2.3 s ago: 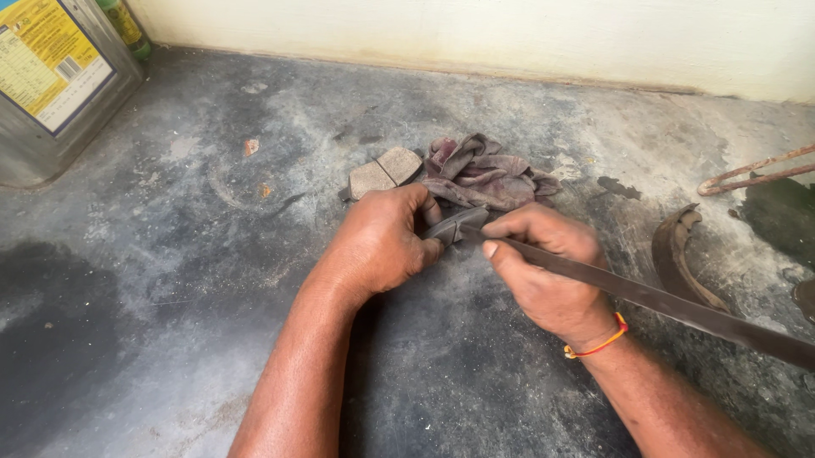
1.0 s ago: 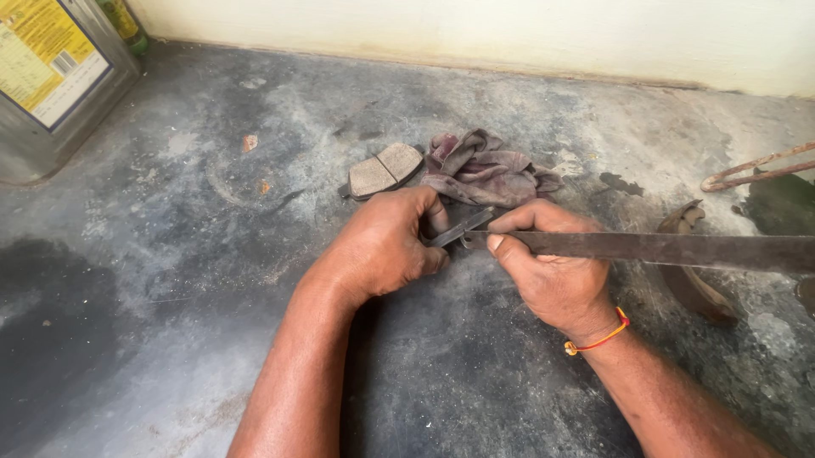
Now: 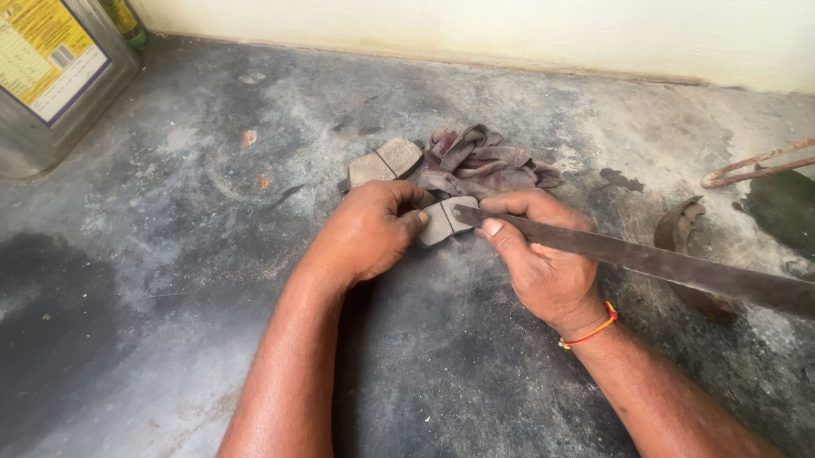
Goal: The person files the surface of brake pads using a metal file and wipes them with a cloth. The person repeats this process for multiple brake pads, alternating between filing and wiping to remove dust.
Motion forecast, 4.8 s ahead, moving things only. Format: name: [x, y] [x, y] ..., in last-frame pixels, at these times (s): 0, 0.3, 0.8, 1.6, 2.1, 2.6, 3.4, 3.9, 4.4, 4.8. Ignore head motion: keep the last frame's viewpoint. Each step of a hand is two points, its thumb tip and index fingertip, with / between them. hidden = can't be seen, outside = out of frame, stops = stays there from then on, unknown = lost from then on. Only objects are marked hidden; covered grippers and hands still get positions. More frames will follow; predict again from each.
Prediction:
grey grooved brake pad: [447, 218] [447, 218] [441, 220] [442, 211] [445, 209] [450, 210] [447, 223] [451, 219] [454, 218] [462, 211]
flat metal file (hacksaw blade): [633, 257] [634, 222] [625, 255] [638, 230] [646, 233] [656, 231] [639, 256] [646, 254] [664, 249] [676, 239]
left hand: [425, 216]/[429, 204] [425, 216]/[427, 202] [422, 218]/[428, 205] [439, 241]/[432, 214] [440, 237]/[431, 211] [439, 242]/[431, 213] [440, 260]/[433, 213] [439, 258]/[432, 213] [443, 228]/[434, 210] [446, 219]/[435, 204]
right hand: [489, 218]/[485, 208] [490, 222]/[485, 222] [481, 219]/[476, 219] [514, 208]/[510, 201] [512, 206]/[507, 203] [523, 200]/[521, 191] [479, 211]/[475, 205] [488, 218]/[483, 223] [523, 209]/[518, 210] [554, 193]/[554, 188]

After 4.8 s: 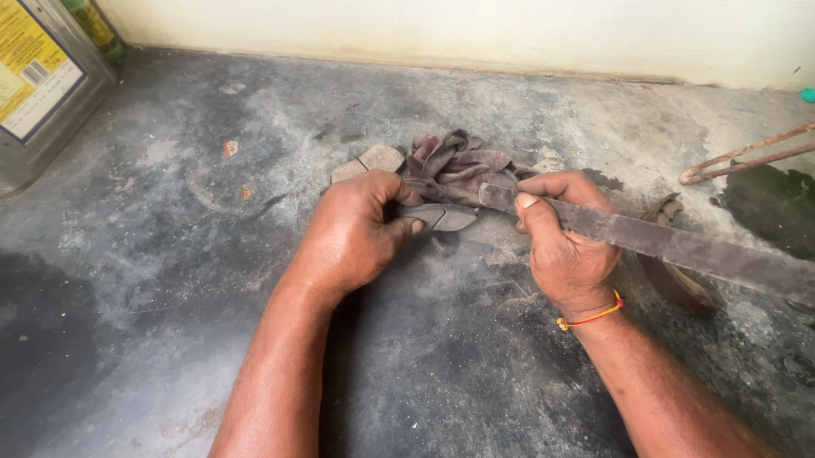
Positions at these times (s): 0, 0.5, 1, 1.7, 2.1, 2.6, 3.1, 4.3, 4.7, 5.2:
grey grooved brake pad: [439, 218] [433, 225] [423, 217] [347, 165] [355, 166] [299, 162] [285, 165] [282, 180] stops
grey grooved brake pad: [367, 164] [367, 164] [367, 164] [367, 164] [367, 164] [367, 164] [367, 164] [490, 245] [477, 250] [471, 246]
flat metal file (hacksaw blade): [644, 238] [617, 250] [623, 240] [639, 240] [639, 239] [637, 240] [644, 241] [684, 165] [659, 156] [628, 167]
left hand: [424, 226]/[413, 212] [412, 245]/[404, 224] [406, 218]/[404, 211] [327, 172]/[322, 162] [367, 203]/[327, 144] [315, 195]/[276, 163] [297, 191]/[250, 153] [485, 275]/[471, 240] [466, 297]/[461, 218] [468, 290]/[436, 254]
right hand: [528, 197]/[527, 192] [498, 213]/[494, 208] [501, 205]/[496, 198] [506, 200]/[502, 196] [500, 203]/[496, 199] [499, 204]/[494, 200] [503, 201]/[498, 200] [575, 182]/[573, 180] [523, 206]/[524, 207] [489, 223]/[488, 219]

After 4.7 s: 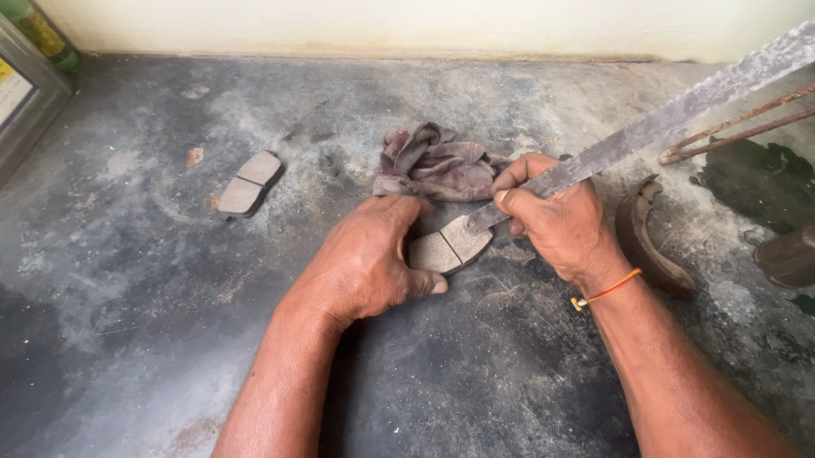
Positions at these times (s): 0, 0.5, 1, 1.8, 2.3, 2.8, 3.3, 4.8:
grey grooved brake pad: [450, 246] [439, 243] [438, 238] [424, 249] [432, 242] [431, 241] [432, 241] [438, 235]
flat metal file (hacksaw blade): [630, 139] [599, 152] [593, 149] [570, 164] [589, 179] [588, 181] [586, 178] [601, 166]
left hand: [441, 294]/[434, 212] [444, 286]/[410, 251] [434, 286]/[413, 245] [432, 283]/[411, 238] [431, 284]/[411, 242] [432, 281]/[414, 228] [424, 279]/[404, 241] [427, 281]/[406, 241]
right hand: [497, 197]/[498, 198] [463, 216]/[463, 212] [466, 213]/[465, 212] [450, 221]/[445, 219] [457, 215]/[453, 214] [452, 211]/[448, 210] [456, 203]/[452, 202] [475, 204]/[470, 199]

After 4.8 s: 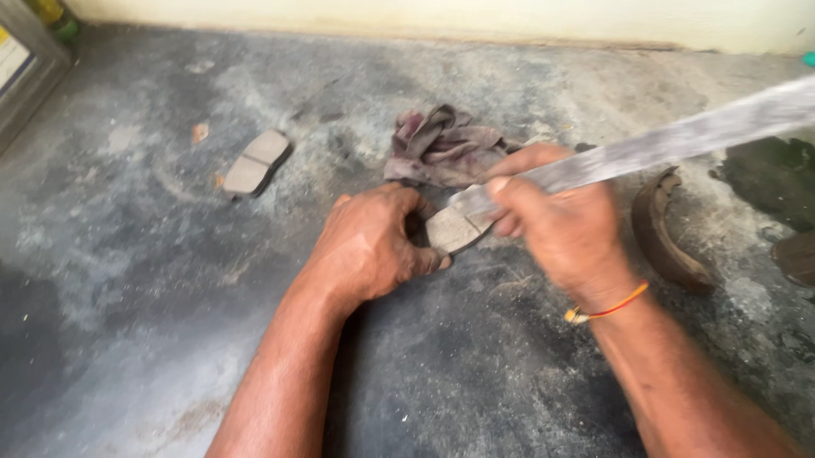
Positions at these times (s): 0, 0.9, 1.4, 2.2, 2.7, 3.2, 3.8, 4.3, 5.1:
flat metal file (hacksaw blade): [630, 154] [634, 149] [621, 144] [614, 152] [614, 149] [616, 152] [623, 147] [620, 136] [656, 145]
left hand: [441, 269]/[419, 227] [435, 267]/[428, 212] [436, 262]/[428, 212] [431, 267]/[422, 219] [430, 264]/[423, 216] [431, 263]/[424, 218] [432, 267]/[426, 225] [429, 267]/[423, 224] [467, 282]/[436, 194]
right hand: [493, 191]/[488, 186] [501, 189]/[495, 183] [477, 212]/[471, 213] [475, 217]/[470, 217] [474, 217]/[471, 215] [474, 210]/[470, 208] [478, 197]/[474, 194] [473, 189]/[469, 187] [518, 171]/[513, 167]

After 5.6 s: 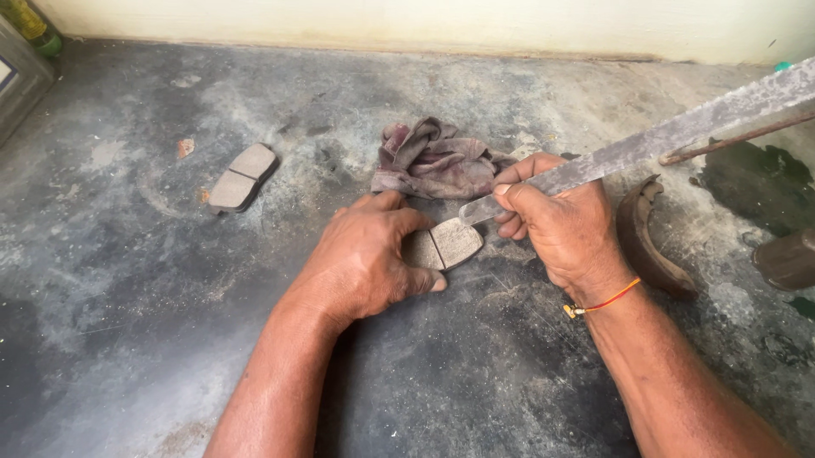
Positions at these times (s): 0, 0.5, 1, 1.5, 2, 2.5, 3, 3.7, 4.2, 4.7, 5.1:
flat metal file (hacksaw blade): [633, 149] [620, 161] [620, 136] [622, 145] [631, 151] [629, 141] [614, 134] [615, 153] [629, 156] [628, 143] [633, 159]
left hand: [439, 295]/[435, 217] [433, 293]/[427, 225] [439, 291]/[425, 225] [440, 289]/[419, 228] [433, 290]/[416, 233] [431, 287]/[414, 229] [435, 287]/[417, 222] [429, 282]/[411, 229] [429, 289]/[407, 238] [432, 293]/[413, 226] [429, 287]/[409, 235]
right hand: [505, 191]/[500, 187] [494, 188]/[488, 186] [473, 199]/[468, 199] [480, 198]/[477, 196] [500, 197]/[493, 192] [502, 196]/[498, 193] [487, 205]/[483, 204] [481, 211]/[478, 207] [499, 194]/[492, 190] [484, 193]/[479, 195] [485, 199]/[481, 194]

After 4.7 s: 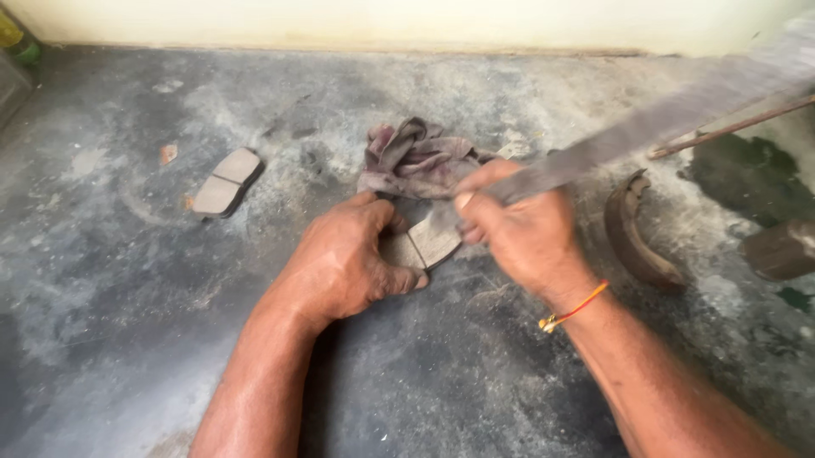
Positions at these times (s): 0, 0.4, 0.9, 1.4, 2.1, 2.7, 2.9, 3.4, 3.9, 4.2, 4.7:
grey grooved brake pad: [420, 243] [424, 244] [400, 241] [406, 243] [418, 249] [411, 258] [413, 256] [414, 254] [416, 247] stops
flat metal file (hacksaw blade): [614, 141] [619, 157] [601, 186] [597, 323] [514, 153] [499, 212] [504, 254] [508, 302] [508, 312] [498, 307] [516, 320]
left hand: [422, 294]/[402, 227] [419, 288]/[399, 236] [412, 291]/[401, 217] [418, 288]/[399, 221] [432, 301]/[404, 231] [422, 277]/[409, 206] [425, 303]/[411, 197] [413, 310]/[383, 248] [414, 292]/[392, 258] [409, 279]/[390, 241] [402, 285]/[394, 242]
right hand: [473, 192]/[468, 194] [473, 199]/[470, 194] [451, 218]/[444, 201] [437, 257]/[433, 251] [474, 233]/[469, 205] [494, 207]/[479, 174] [478, 237]/[460, 196] [458, 249]/[447, 192] [455, 251]/[442, 201] [444, 243]/[432, 189] [463, 252]/[448, 204]

